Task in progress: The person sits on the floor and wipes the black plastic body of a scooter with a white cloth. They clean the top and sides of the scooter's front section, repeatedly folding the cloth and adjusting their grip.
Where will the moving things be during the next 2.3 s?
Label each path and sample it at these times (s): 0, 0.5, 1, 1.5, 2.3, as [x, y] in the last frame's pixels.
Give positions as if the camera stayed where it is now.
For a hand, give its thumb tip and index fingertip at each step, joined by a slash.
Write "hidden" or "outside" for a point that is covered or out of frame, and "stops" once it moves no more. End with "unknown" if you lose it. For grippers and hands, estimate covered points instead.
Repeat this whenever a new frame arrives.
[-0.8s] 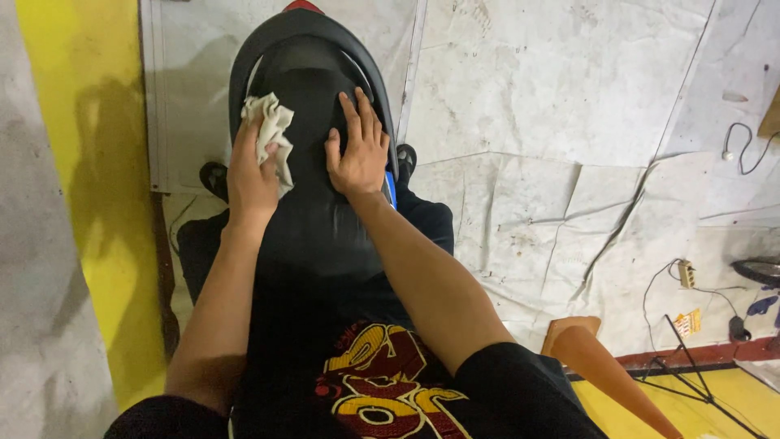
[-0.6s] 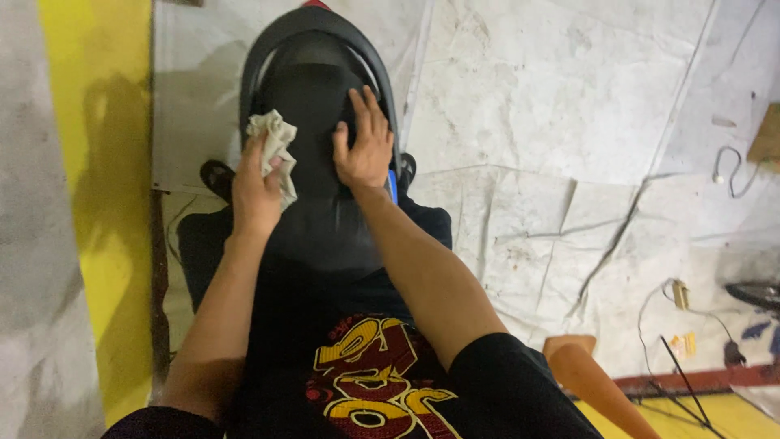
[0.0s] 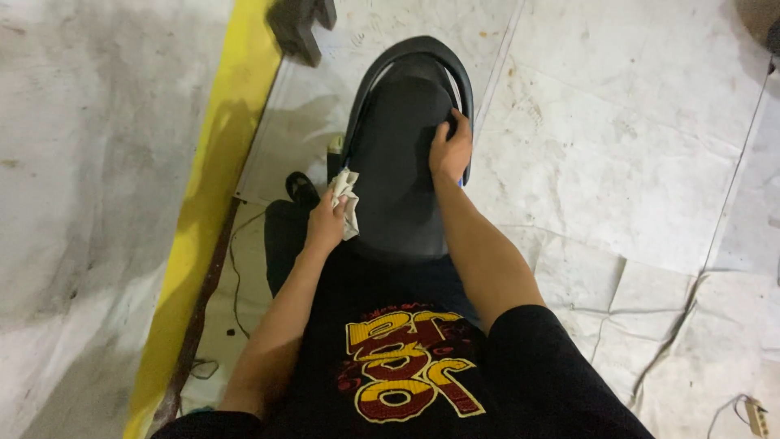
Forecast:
white cloth: [347, 199] [335, 210] [455, 197] [431, 175] [392, 60]
left hand: [343, 194]/[332, 185] [332, 203]/[321, 198] [438, 204]/[449, 181] [390, 139]/[363, 111] [394, 131]/[369, 96]
right hand: [446, 122]/[455, 108] [428, 173]/[448, 151] [455, 197]/[443, 184] [437, 202]/[448, 168] [396, 71]/[402, 43]

